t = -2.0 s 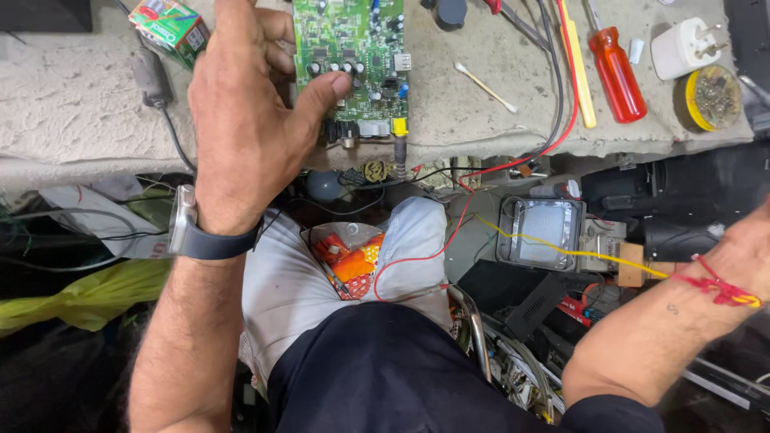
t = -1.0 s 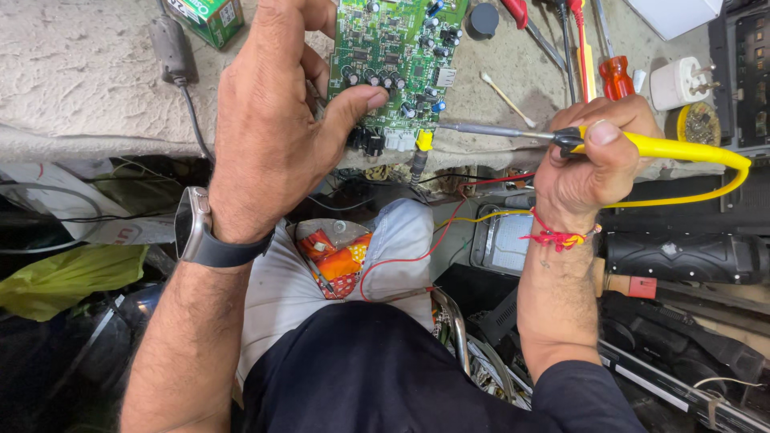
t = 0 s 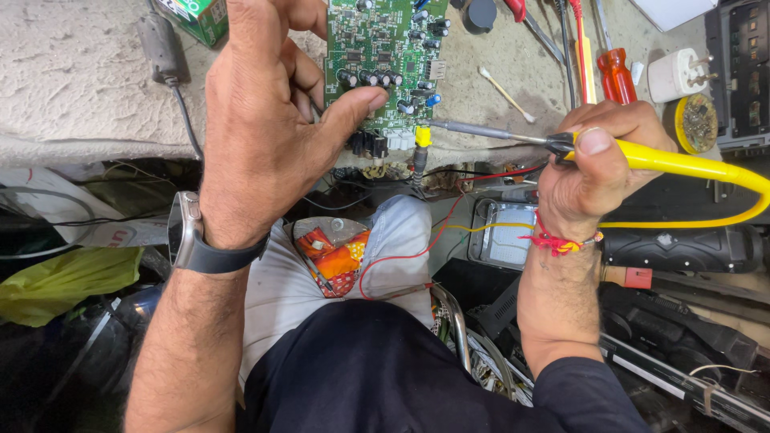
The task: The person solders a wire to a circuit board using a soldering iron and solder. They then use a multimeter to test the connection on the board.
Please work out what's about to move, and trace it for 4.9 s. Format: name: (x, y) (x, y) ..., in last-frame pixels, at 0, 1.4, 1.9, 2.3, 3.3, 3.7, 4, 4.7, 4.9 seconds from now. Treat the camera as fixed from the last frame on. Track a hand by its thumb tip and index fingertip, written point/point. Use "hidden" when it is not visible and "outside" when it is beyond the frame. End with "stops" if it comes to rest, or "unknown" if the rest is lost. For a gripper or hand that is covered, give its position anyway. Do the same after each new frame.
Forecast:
green circuit board: (384, 67) (377, 54) (373, 66) (374, 68) (367, 73) (367, 76) (363, 77) (361, 83) (357, 84)
yellow soldering iron: (590, 147) (585, 147) (586, 151) (629, 156) (590, 167) (581, 169) (579, 170) (616, 187) (598, 187)
left hand: (370, 100)/(298, 8) (367, 105)/outside (362, 105)/outside (361, 106)/outside (361, 109)/(275, 16) (361, 110)/(275, 18) (357, 110)/(268, 12) (356, 112)/(277, 38) (350, 113)/(269, 33)
right hand: (599, 136)/(593, 140) (593, 136)/(585, 142) (591, 140)/(586, 144) (648, 144)/(636, 149) (597, 160)/(598, 153) (587, 162)/(588, 156) (583, 165)/(587, 157) (631, 179)/(624, 176) (610, 182)/(607, 177)

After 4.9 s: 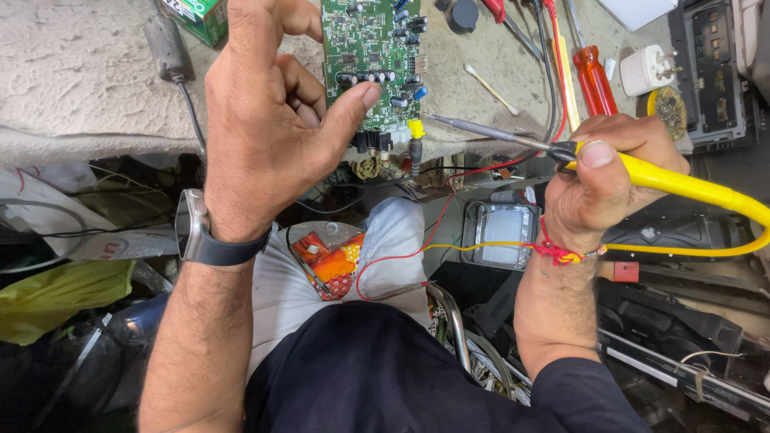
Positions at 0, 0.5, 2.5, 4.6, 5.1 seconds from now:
green circuit board: (373, 60) (366, 66) (436, 74) hidden (426, 77)
yellow soldering iron: (592, 156) (587, 158) (609, 130) (572, 122) (574, 114)
left hand: (364, 91)/(297, 10) (350, 88)/(281, 5) (432, 45)/(403, 39) unknown
right hand: (603, 149)/(598, 148) (593, 154)/(592, 149) (579, 143)/(597, 120) (528, 136)/(547, 104) (530, 133)/(546, 104)

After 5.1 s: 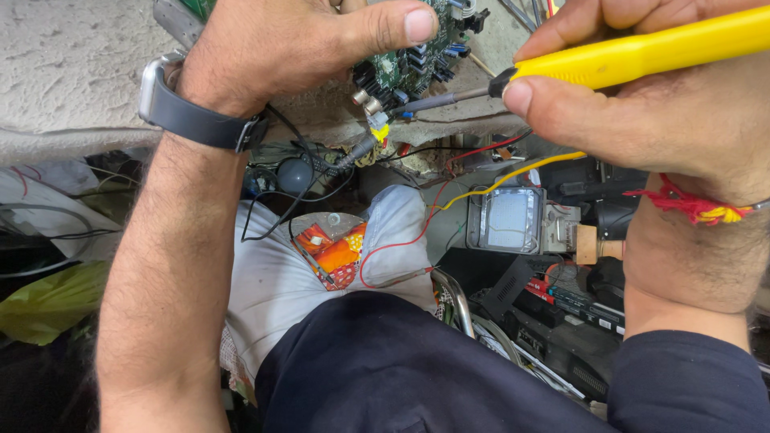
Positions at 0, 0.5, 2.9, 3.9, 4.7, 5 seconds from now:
green circuit board: (411, 48) (412, 50) (407, 54) (418, 54) (394, 13) (389, 12)
yellow soldering iron: (559, 72) (557, 79) (545, 80) (642, 224) (604, 161) (577, 122)
left hand: (419, 22)/(376, 9) (417, 28)/(370, 11) (408, 30)/(364, 14) (419, 31)/(347, 40) (368, 37)/outside (363, 39)/outside
right hand: (516, 95)/(531, 64) (513, 100)/(534, 67) (470, 101)/(504, 41) (638, 233)/(640, 199) (625, 184)/(615, 157) (600, 112)/(578, 123)

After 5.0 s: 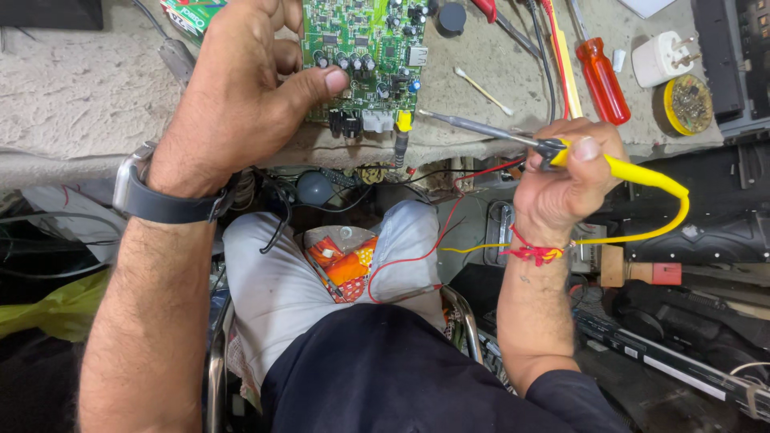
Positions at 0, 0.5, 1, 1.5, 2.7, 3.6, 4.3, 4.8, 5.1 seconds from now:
green circuit board: (363, 53) (364, 52) (356, 51) (356, 52) (351, 59) (350, 67) stops
yellow soldering iron: (568, 154) (568, 138) (555, 136) (551, 138) (579, 179) (555, 188) (552, 176) (643, 118) (600, 105)
left hand: (340, 78)/(310, 35) (337, 84)/(292, 49) (339, 80)/(292, 42) (336, 83)/(285, 51) (335, 95)/outside (330, 100)/(300, 10) (326, 100)/(294, 35) (328, 93)/(293, 50) (331, 93)/(293, 47)
right hand: (589, 145)/(570, 155) (583, 127)/(573, 140) (565, 126)/(559, 136) (557, 131)/(555, 128) (582, 179)/(586, 158) (555, 189)/(562, 166) (552, 176)/(560, 154) (699, 132)/(653, 119) (610, 110)/(612, 94)

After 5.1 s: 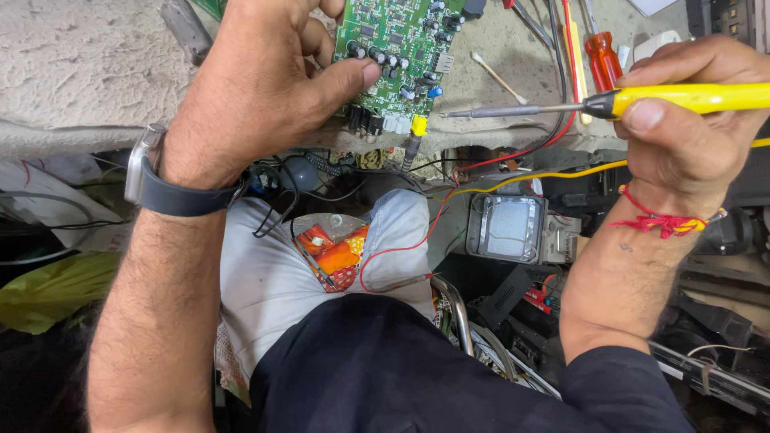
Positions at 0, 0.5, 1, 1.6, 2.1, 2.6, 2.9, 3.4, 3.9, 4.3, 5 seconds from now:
green circuit board: (396, 53) (393, 52) (392, 52) (394, 53) (394, 37) (392, 48) stops
yellow soldering iron: (630, 102) (604, 96) (600, 93) (597, 113) (601, 123) (605, 108) (605, 108) (637, 117) (601, 146) (598, 163) (560, 151)
left hand: (374, 75)/(340, 22) (371, 75)/(333, 19) (368, 72)/(336, 20) (371, 73)/(336, 20) (366, 72)/outside (367, 73)/(334, 20) (369, 72)/(333, 23) (368, 74)/(333, 22) (370, 75)/(332, 31) (370, 75)/(326, 35) (373, 77)/(321, 51)
right hand: (641, 107)/(642, 92) (605, 99)/(615, 83) (597, 99)/(610, 81) (586, 111)/(600, 94) (575, 126)/(596, 99) (593, 109)/(610, 88) (597, 110)/(612, 92) (647, 114)/(656, 101) (631, 147)/(610, 142) (611, 181)/(599, 165) (580, 146)/(562, 151)

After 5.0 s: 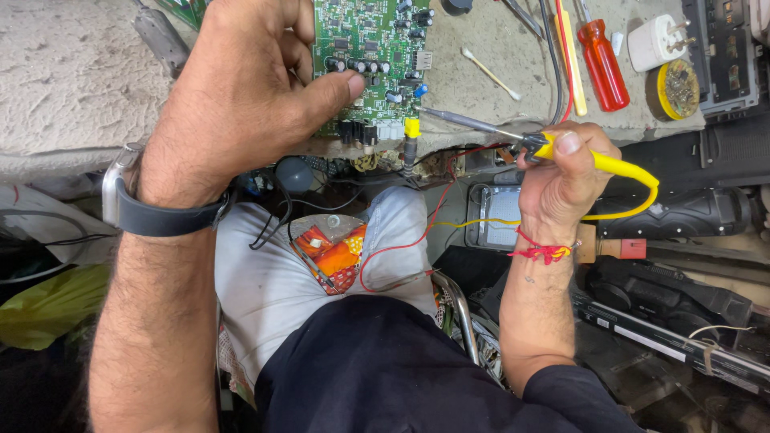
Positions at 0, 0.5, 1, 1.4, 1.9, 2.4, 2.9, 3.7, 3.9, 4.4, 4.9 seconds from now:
yellow soldering iron: (553, 146) (553, 145) (564, 145) (563, 146) (574, 156) (571, 161) (565, 184) (560, 184) (560, 189) (524, 236) (527, 232)
left hand: (356, 83)/(301, 61) (359, 83)/(304, 52) (359, 81)/(301, 51) (355, 83)/(296, 56) (354, 84)/(300, 49) (356, 83)/(310, 58) (356, 86)/(295, 70) (356, 89)/(292, 68) (357, 91)/(293, 69) (356, 92)/(295, 74) (352, 92)/(284, 78)
right hand: (573, 140)/(555, 145) (572, 138)/(555, 141) (585, 138)/(567, 151) (583, 138)/(570, 149) (595, 150)/(581, 155) (583, 168)/(582, 151) (556, 187)/(578, 162) (547, 187)/(571, 161) (540, 191)/(567, 163) (500, 221)/(523, 199) (502, 218)/(528, 198)

